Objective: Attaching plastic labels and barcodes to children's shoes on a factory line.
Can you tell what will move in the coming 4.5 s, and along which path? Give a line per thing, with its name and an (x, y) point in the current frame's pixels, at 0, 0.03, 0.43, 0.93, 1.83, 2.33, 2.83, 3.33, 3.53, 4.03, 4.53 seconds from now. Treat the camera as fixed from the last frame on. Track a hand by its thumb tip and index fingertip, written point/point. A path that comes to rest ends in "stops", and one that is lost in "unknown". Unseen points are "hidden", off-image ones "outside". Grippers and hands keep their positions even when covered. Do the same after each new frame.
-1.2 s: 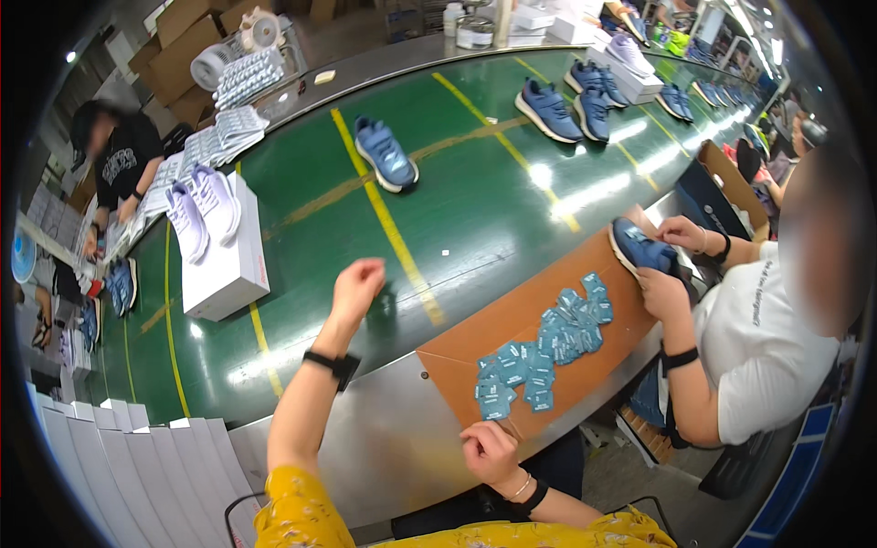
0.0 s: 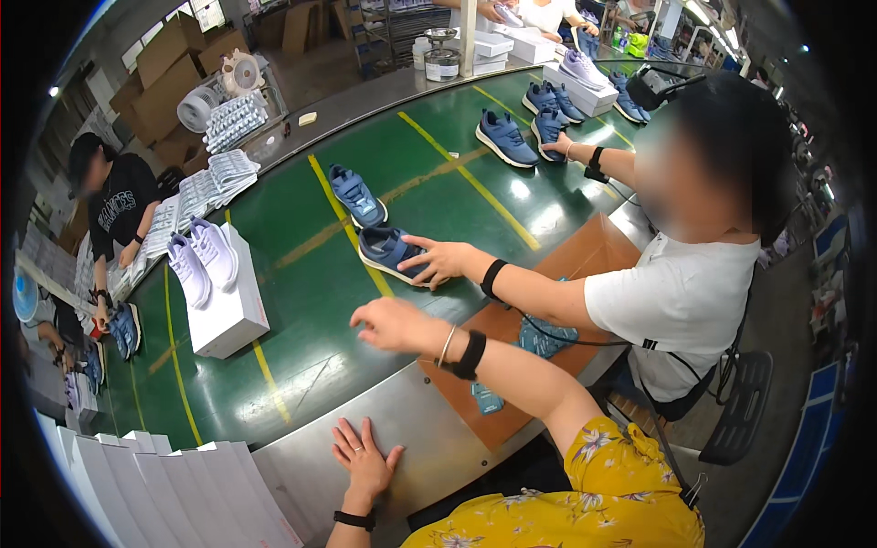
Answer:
blue sneaker with strap: (506, 140) (506, 140) (451, 143) (430, 283) (364, 301) (397, 418) stops
blue sneaker with strap: (550, 134) (550, 134) (490, 143) (466, 259) (406, 343) (440, 418) (451, 423) (451, 423) (451, 423) (449, 412) (476, 424)
blue sneaker with teal tag: (395, 255) (395, 255) (395, 255) (395, 255) (395, 255) (336, 257) (342, 210) (358, 227) stops
teal hang tag: hidden hidden hidden hidden hidden hidden hidden hidden hidden (535, 360) (493, 408)
left hand: (402, 451)/(362, 421) (405, 451)/(364, 421) (410, 458)/(368, 430) (421, 468)/(379, 439) (382, 418)/(367, 406) (376, 295)/(328, 280) (363, 246)/(334, 234) (403, 363)/(400, 339) (452, 452)/(450, 425) (481, 475)/(491, 465) (484, 431)/(476, 419)
right hand: (358, 326)/(351, 318) (366, 319)/(359, 311) (440, 171)/(445, 156) (422, 201)/(426, 189) (397, 359)/(386, 362) (448, 484)/(435, 478) (494, 433)/(485, 430) (537, 361)/(535, 350) (531, 379)/(527, 365) (536, 373)/(530, 361) (506, 408)/(498, 404)

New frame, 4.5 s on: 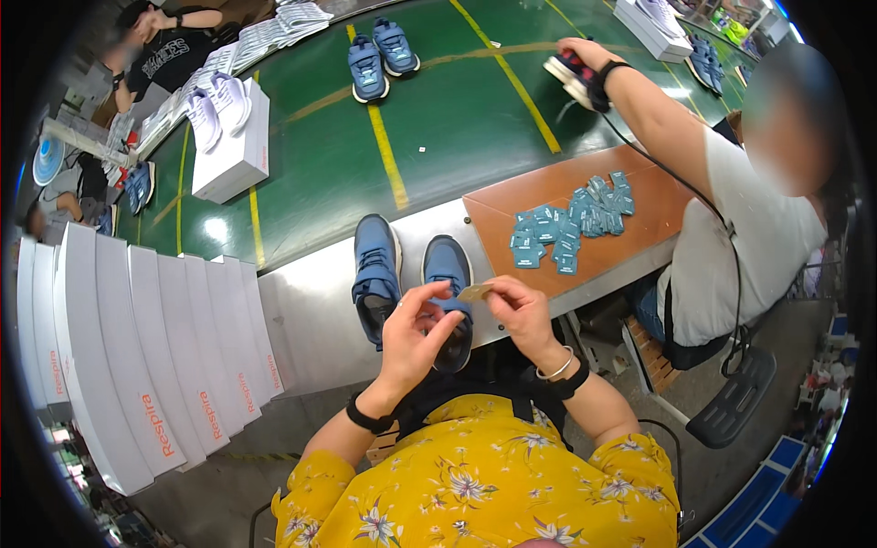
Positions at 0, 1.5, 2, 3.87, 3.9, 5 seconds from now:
teal hang tag: (474, 292) (446, 274) (444, 275) (434, 275) (435, 275) (445, 269)
left hand: (455, 312)/(450, 296) (437, 285)/(439, 277) (437, 284)/(441, 274) (430, 284)/(431, 276) stops
right hand: (487, 296)/(481, 289) (456, 283)/(456, 259) (454, 285)/(456, 262) (448, 283)/(437, 268) (449, 283)/(437, 267) (454, 284)/(454, 275)

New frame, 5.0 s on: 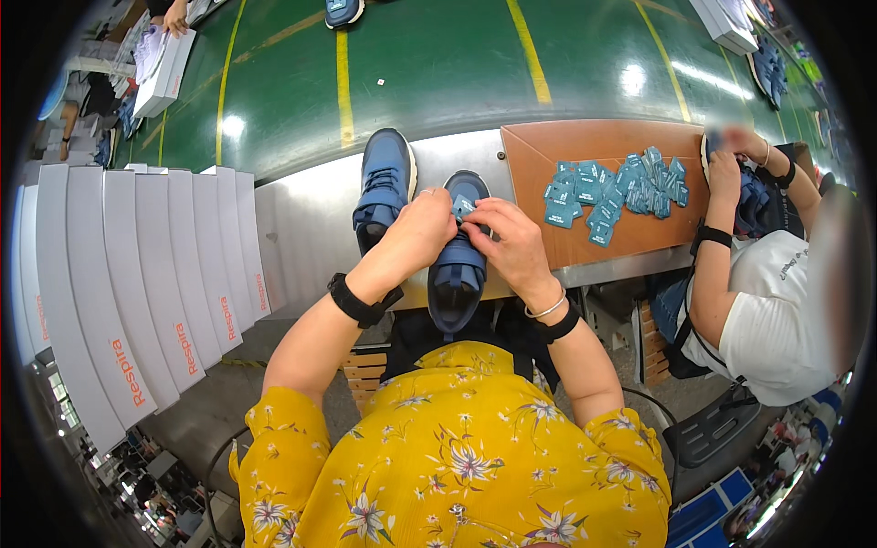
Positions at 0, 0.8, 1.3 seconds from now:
left hand: (449, 218)/(442, 213) (444, 218)/(439, 189) (441, 217)/(435, 187)

